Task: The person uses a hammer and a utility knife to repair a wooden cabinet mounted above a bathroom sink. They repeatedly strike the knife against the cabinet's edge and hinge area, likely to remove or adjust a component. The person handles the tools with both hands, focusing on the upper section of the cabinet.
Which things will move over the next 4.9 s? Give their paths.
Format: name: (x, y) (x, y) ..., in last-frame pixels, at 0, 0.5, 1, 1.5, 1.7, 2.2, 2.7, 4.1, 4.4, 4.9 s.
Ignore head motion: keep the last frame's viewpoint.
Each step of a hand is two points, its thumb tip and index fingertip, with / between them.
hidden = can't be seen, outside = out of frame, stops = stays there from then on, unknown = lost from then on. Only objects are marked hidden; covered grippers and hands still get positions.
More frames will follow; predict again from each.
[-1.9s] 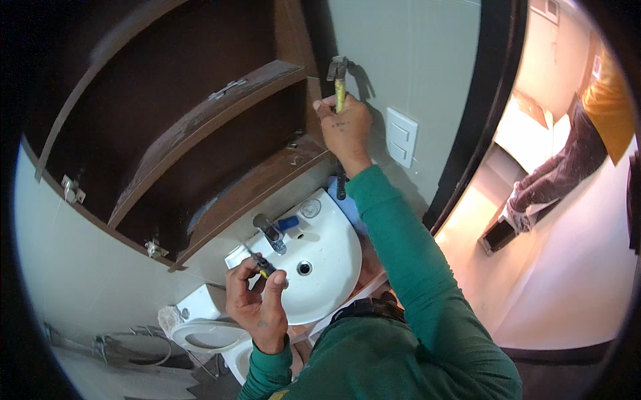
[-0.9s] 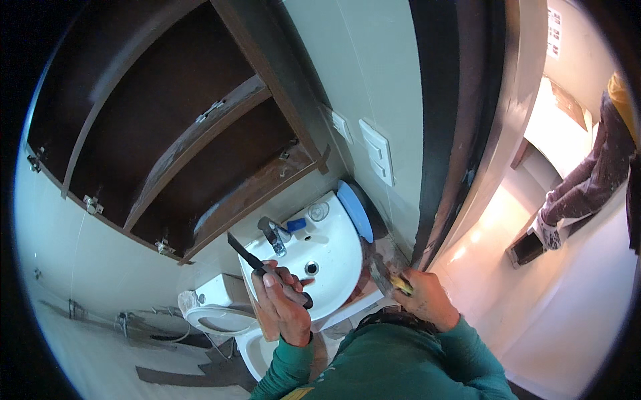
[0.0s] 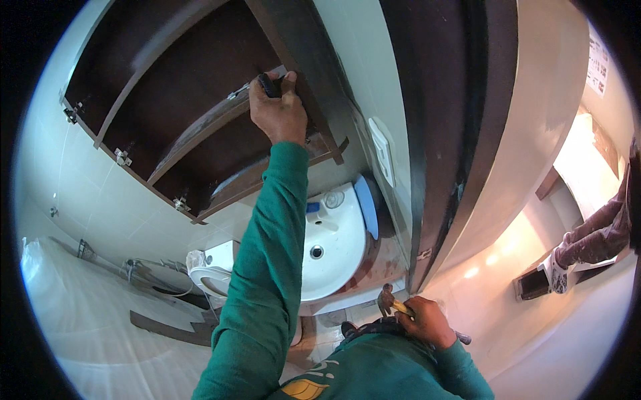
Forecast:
claw hammer with yellow and black handle: (404, 309) (410, 308) (404, 309) (401, 308) (399, 301) (395, 295) (397, 294) (389, 276) (351, 190) (316, 112)
black and yellow utility knife: (268, 84) (257, 94) (306, 136) (315, 115) (319, 109) (314, 107) (315, 105) (296, 133) (235, 199) (211, 250)
left hand: (291, 75)/(276, 80) (274, 87)/(267, 85) (309, 138)/(311, 132) (330, 113)/(314, 110) (336, 113)/(318, 110) (334, 109)/(313, 105) (332, 109)/(314, 105) (308, 136)/(290, 130) (241, 197)/(222, 190) (218, 247)/(205, 246)
right hand: (399, 316)/(406, 311) (406, 315)/(411, 308) (403, 317)/(405, 308) (401, 318)/(405, 307) (399, 310)/(403, 301) (395, 304)/(397, 294) (396, 303)/(399, 294) (387, 288)/(387, 278) (341, 203)/(341, 191) (300, 123)/(305, 119)

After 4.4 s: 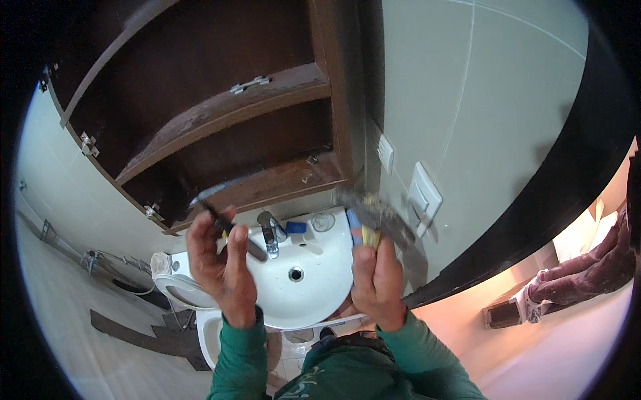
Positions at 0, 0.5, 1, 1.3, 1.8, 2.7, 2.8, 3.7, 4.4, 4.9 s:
claw hammer with yellow and black handle: (372, 234) (346, 136) (345, 143) (347, 155) (341, 140) (379, 233) (383, 249) (389, 280) (396, 282) (402, 275)
black and yellow utility knife: (229, 228) (190, 279) (202, 273) (213, 280) (227, 286) (237, 181) (270, 111) (291, 84) (314, 181) (339, 133)
left hand: (238, 228)/(212, 213) (199, 276)/(182, 271) (217, 273)/(196, 267) (229, 279)/(206, 273) (242, 283)/(219, 275) (272, 166)/(254, 150) (300, 105)/(281, 86) (322, 84)/(311, 82) (318, 188)/(317, 188) (356, 135)/(346, 124)
right hand: (360, 249)/(356, 232) (326, 145)/(328, 140) (328, 153)/(328, 147) (328, 159)/(331, 148) (326, 148)/(329, 139) (356, 232)/(358, 228) (359, 249)/(363, 245) (368, 291)/(377, 268) (391, 297)/(386, 278) (394, 282)/(393, 265)

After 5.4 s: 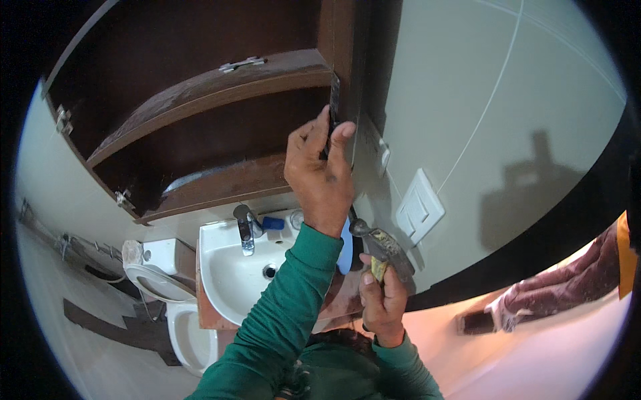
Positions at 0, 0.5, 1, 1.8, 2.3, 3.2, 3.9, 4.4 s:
claw hammer with yellow and black handle: (379, 267) (376, 251) (384, 245) (401, 220) (410, 216) (400, 143) stops
right hand: (369, 272)/(365, 257) (364, 259)/(357, 247) (369, 254)/(363, 245) (398, 230)/(383, 212) (403, 225)/(391, 207) (393, 157)/(384, 141) (392, 162)/(382, 141) (395, 162)/(380, 145)

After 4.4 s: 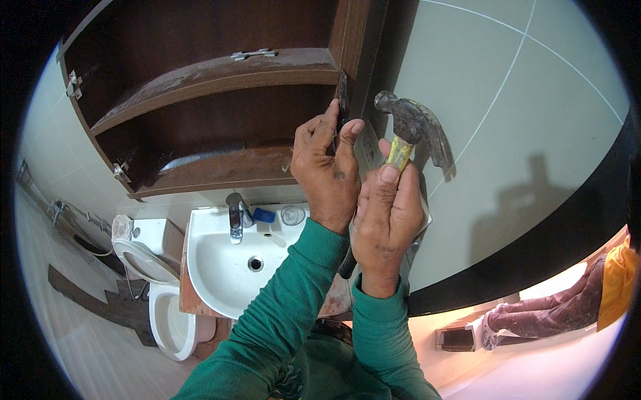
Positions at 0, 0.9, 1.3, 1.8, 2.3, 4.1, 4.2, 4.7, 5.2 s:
claw hammer with yellow and black handle: (400, 153) (398, 150) (398, 150) (398, 150) (384, 131) (396, 143) (400, 146) (409, 169) (372, 235)
black and yellow utility knife: (340, 113) (345, 116) (343, 115) (343, 114) (341, 114) (341, 111) (341, 112) (338, 116) (345, 179)
left hand: (358, 125)/(341, 105) (360, 129)/(344, 108) (358, 129)/(342, 108) (358, 127)/(342, 107) (355, 129)/(341, 107) (352, 126)/(339, 105) (351, 127)/(338, 105) (355, 131)/(343, 108) (348, 192)/(342, 163)
right hand: (390, 167)/(378, 149) (388, 161)/(383, 143) (387, 161)/(382, 143) (388, 163)/(383, 144) (374, 145)/(374, 126) (379, 152)/(378, 131) (383, 156)/(382, 133) (398, 181)/(388, 157) (334, 237)/(364, 204)

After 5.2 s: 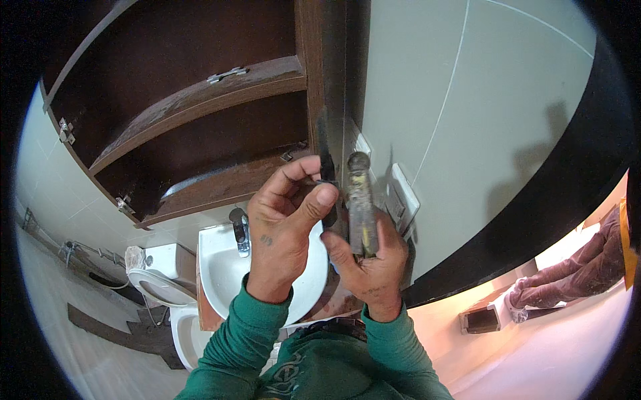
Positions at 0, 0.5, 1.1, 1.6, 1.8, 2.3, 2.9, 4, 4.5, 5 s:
claw hammer with yellow and black handle: (365, 228) (376, 256) (372, 257) (362, 209) (358, 180) (356, 166) (355, 165) (356, 164) (363, 194) (361, 226)
black and yellow utility knife: (327, 178) (340, 223) (336, 226) (329, 178) (333, 160) (330, 141) (328, 132) (331, 127) (338, 155) (354, 188)
left hand: (330, 190)/(322, 163) (303, 73)/(287, 63) (250, 135)/(262, 141) (334, 160)/(328, 163) (336, 131)/(330, 134) (332, 112)/(322, 124) (330, 109)/(317, 130) (329, 110)/(317, 125) (308, 81)/(296, 72) (327, 116)/(303, 109)
right hand: (327, 235)/(352, 199) (333, 264)/(349, 231) (329, 265)/(342, 247) (338, 207)/(340, 192) (339, 180)/(342, 166) (340, 165)/(341, 155) (338, 163)/(341, 153) (339, 162)/(342, 148) (338, 184)/(341, 172) (340, 211)/(341, 204)

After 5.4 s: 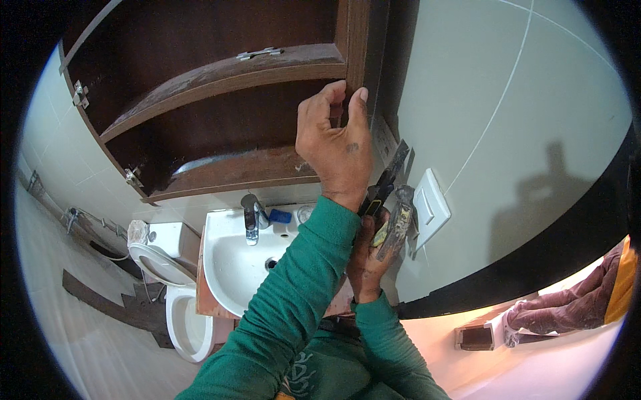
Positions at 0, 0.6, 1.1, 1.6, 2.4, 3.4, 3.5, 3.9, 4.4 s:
claw hammer with yellow and black handle: (384, 233) (385, 234) (384, 235) (387, 240) (365, 256) (351, 307) (344, 299) (344, 294) hidden
black and yellow utility knife: (381, 191) (374, 198) (371, 200) (375, 203) (352, 205) (214, 283) (238, 278) (299, 230) (339, 140)
left hand: (363, 96)/(346, 87) (346, 64)/(335, 57) (340, 77)/(337, 67) (337, 79)/(336, 63) (353, 162)/(346, 176) (210, 237)/(225, 259) (237, 235)/(253, 252) (295, 187)/(305, 196) (312, 102)/(322, 110)
right hand: (367, 217)/(366, 209) (363, 220)/(373, 210) (362, 221)/(373, 211) (364, 224)/(377, 214) (346, 241)/(363, 217) (347, 319)/(349, 298) (346, 314)/(349, 295) (343, 307)/(347, 305) (359, 212)/(365, 140)

